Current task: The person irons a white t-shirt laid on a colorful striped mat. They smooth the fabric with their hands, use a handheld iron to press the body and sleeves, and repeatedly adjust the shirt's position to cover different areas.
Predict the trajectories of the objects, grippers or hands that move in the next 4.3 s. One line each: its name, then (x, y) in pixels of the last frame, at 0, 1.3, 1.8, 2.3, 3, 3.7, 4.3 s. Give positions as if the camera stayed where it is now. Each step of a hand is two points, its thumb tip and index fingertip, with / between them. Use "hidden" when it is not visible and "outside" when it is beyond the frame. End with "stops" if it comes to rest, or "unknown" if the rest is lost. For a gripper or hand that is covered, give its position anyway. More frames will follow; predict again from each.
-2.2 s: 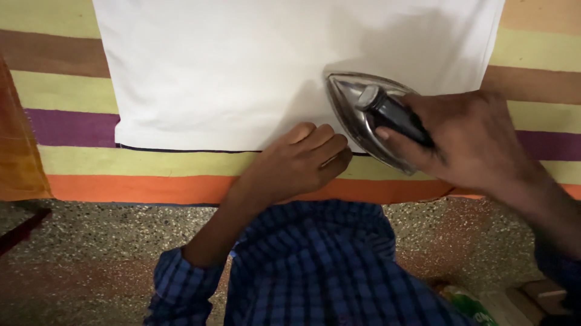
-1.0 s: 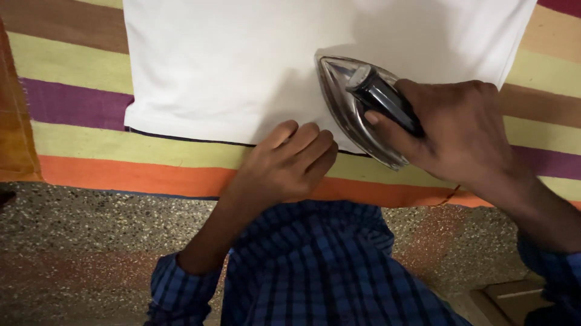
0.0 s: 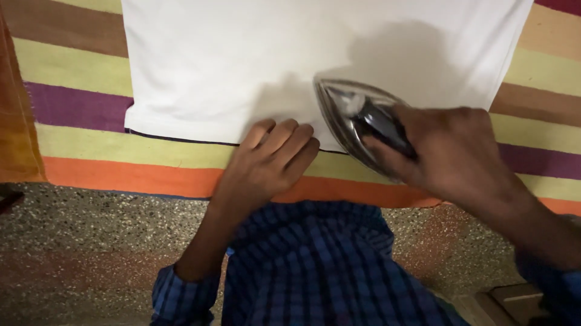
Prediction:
steel iron with black handle: (365, 122) (386, 139) (387, 143) (387, 142) (377, 136) (355, 129) (319, 134)
white t-shirt: (313, 59) (312, 26) (317, 15) (305, 15) (291, 11) outside (234, 7)
left hand: (301, 153)/(309, 140) (217, 130)/(224, 115) (155, 93)/(132, 93) (136, 89)/(116, 93) (128, 93)/(107, 100) (142, 102)/(119, 110) (137, 115)/(119, 122)
right hand: (376, 142)/(394, 119) (398, 166)/(421, 144) (401, 166)/(418, 144) (402, 166)/(422, 142) (396, 163)/(411, 131) (374, 153)/(382, 121) (339, 161)/(354, 134)

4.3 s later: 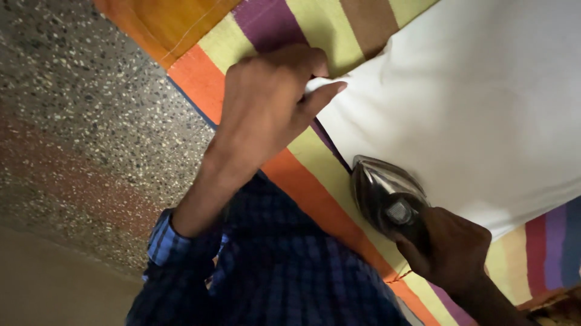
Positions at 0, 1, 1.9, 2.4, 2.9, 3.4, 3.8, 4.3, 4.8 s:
steel iron with black handle: (392, 203) (389, 184) (409, 203) (427, 254) (415, 286) (427, 316) (459, 282) (436, 213) (421, 248)
white t-shirt: (481, 104) (496, 113) (470, 126) (430, 138) (416, 131) (468, 126) stops
left hand: (342, 88)/(319, 75) (346, 70)/(328, 33) (379, 122)/(400, 63) (378, 136)/(409, 95) (375, 246)/(427, 227) (352, 254)/(395, 243) (352, 263)/(389, 270) (380, 207)/(418, 178) (385, 192)/(417, 157)
right hand: (394, 234)/(423, 227) (391, 201)/(406, 192) (410, 218)/(425, 215) (426, 270)/(433, 259) (411, 301)/(428, 289) outside/(429, 324) (466, 294)/(462, 295) (445, 221)/(441, 233) (413, 269)/(422, 261)

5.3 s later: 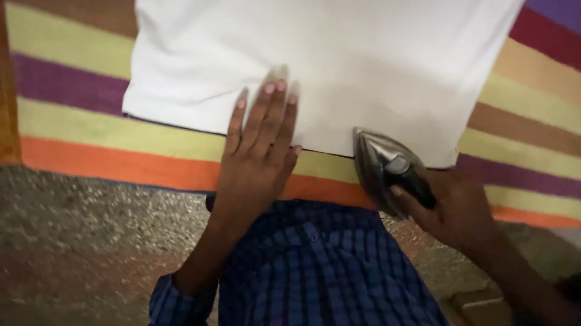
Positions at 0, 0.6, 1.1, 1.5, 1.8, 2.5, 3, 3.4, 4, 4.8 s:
steel iron with black handle: (390, 172) (433, 172) (443, 71) (434, 109) (417, 130) (433, 114) (422, 166) (438, 100) (408, 177) (446, 86)
left hand: (300, 143)/(292, 93) (349, 164)/(372, 121) (353, 150)/(375, 122) (355, 139)/(379, 115) (353, 139)/(379, 110) (359, 149)/(381, 107) (365, 153)/(386, 110) (359, 138)/(384, 100) (359, 140)/(380, 98) (356, 142)/(378, 96)
right hand: (396, 192)/(405, 179) (455, 173)/(443, 189) (467, 43)/(448, 84) (457, 92)/(432, 119) (434, 123)/(415, 149) (457, 96)/(434, 122) (436, 158)/(416, 179) (467, 75)/(450, 94) (415, 188)/(413, 189) (468, 56)/(474, 62)

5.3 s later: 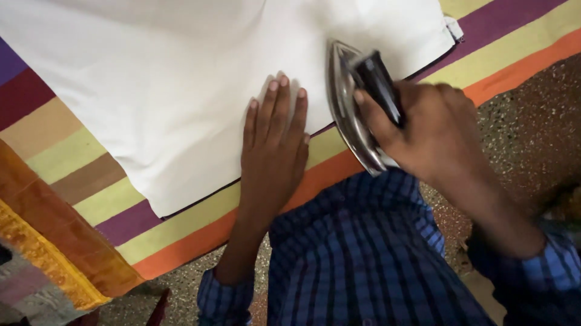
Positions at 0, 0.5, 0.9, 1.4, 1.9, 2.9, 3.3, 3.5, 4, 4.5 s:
steel iron with black handle: (365, 104) (437, 182) (465, 116) (384, 76) (240, 136) (179, 170) (177, 166) (185, 154) (185, 136) (285, 49)
white t-shirt: (204, 63) (204, 63) (204, 63) (204, 63) (185, 43) (109, 64) (106, 48) (116, 36) outside outside
left hand: (306, 135)/(300, 89) (337, 173)/(348, 146) (362, 215)/(377, 182) (190, 161)/(168, 142) (154, 193)/(149, 195) (145, 200)/(147, 204) (150, 200)/(146, 206) (151, 196)/(147, 204) (154, 157)/(105, 159) (152, 158)/(99, 153)
right hand: (367, 100)/(388, 122) (457, 195)/(423, 179) (474, 117)/(477, 112) (375, 95)/(384, 60) (252, 162)/(267, 122) (177, 178)/(192, 152) (170, 173)/(196, 149) (173, 159)/(210, 139) (173, 143)/(203, 119) (298, 66)/(299, 33)

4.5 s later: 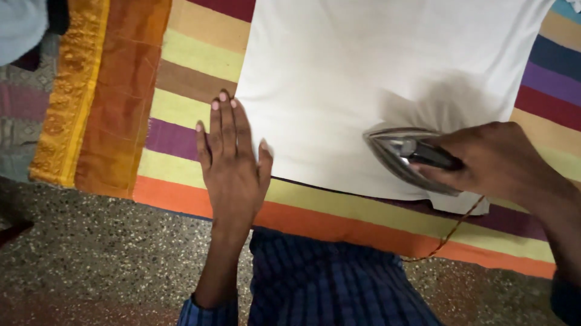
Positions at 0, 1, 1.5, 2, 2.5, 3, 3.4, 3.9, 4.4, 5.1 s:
steel iron with black handle: (413, 156) (436, 139) (499, 180) (524, 252) (543, 234) (539, 234) (542, 227) (527, 236) (527, 183) (556, 198)
white t-shirt: (386, 63) (362, 75) (353, 76) (352, 29) (329, 22) (337, 25) (334, 24) (322, 32) (325, 69) (353, 92)
left hand: (261, 140)/(232, 101) (257, 146)/(230, 97) (269, 133)/(259, 99) (421, 195)/(463, 160) (450, 186)/(464, 160) (453, 166)/(472, 157) (442, 181)/(441, 175) (461, 176)/(471, 178) (205, 91)/(200, 75) (192, 153)/(169, 144)
right hand: (419, 175)/(427, 155) (381, 152)/(408, 148) (485, 186)/(499, 196) (526, 251)/(508, 270) (543, 236)/(540, 236) (534, 241)/(512, 265) (537, 238)/(525, 263) (529, 247)/(511, 256) (508, 216)/(501, 220) (469, 198)/(482, 203)

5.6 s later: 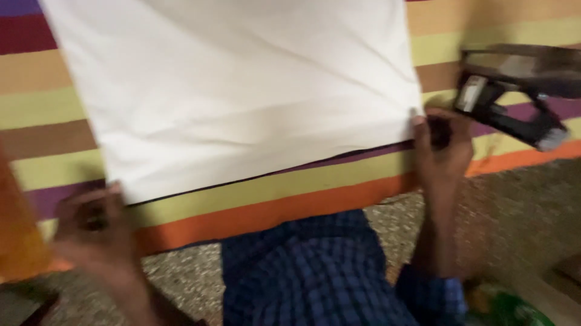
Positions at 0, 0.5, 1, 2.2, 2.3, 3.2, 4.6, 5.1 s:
white t-shirt: (241, 68) (287, 50) (269, 58) (269, 19) (273, 20) outside outside outside
left hand: (112, 190)/(106, 193) (125, 169)/(113, 174) (87, 191)/(107, 194) (216, 77)/(138, 28) (211, 72)/(135, 21) (159, 35)/outside outside outside/(77, 5)
right hand: (419, 124)/(432, 118) (405, 110)/(411, 111) (432, 116)/(427, 124) (343, 27)/outside (371, 18)/outside outside outside outside

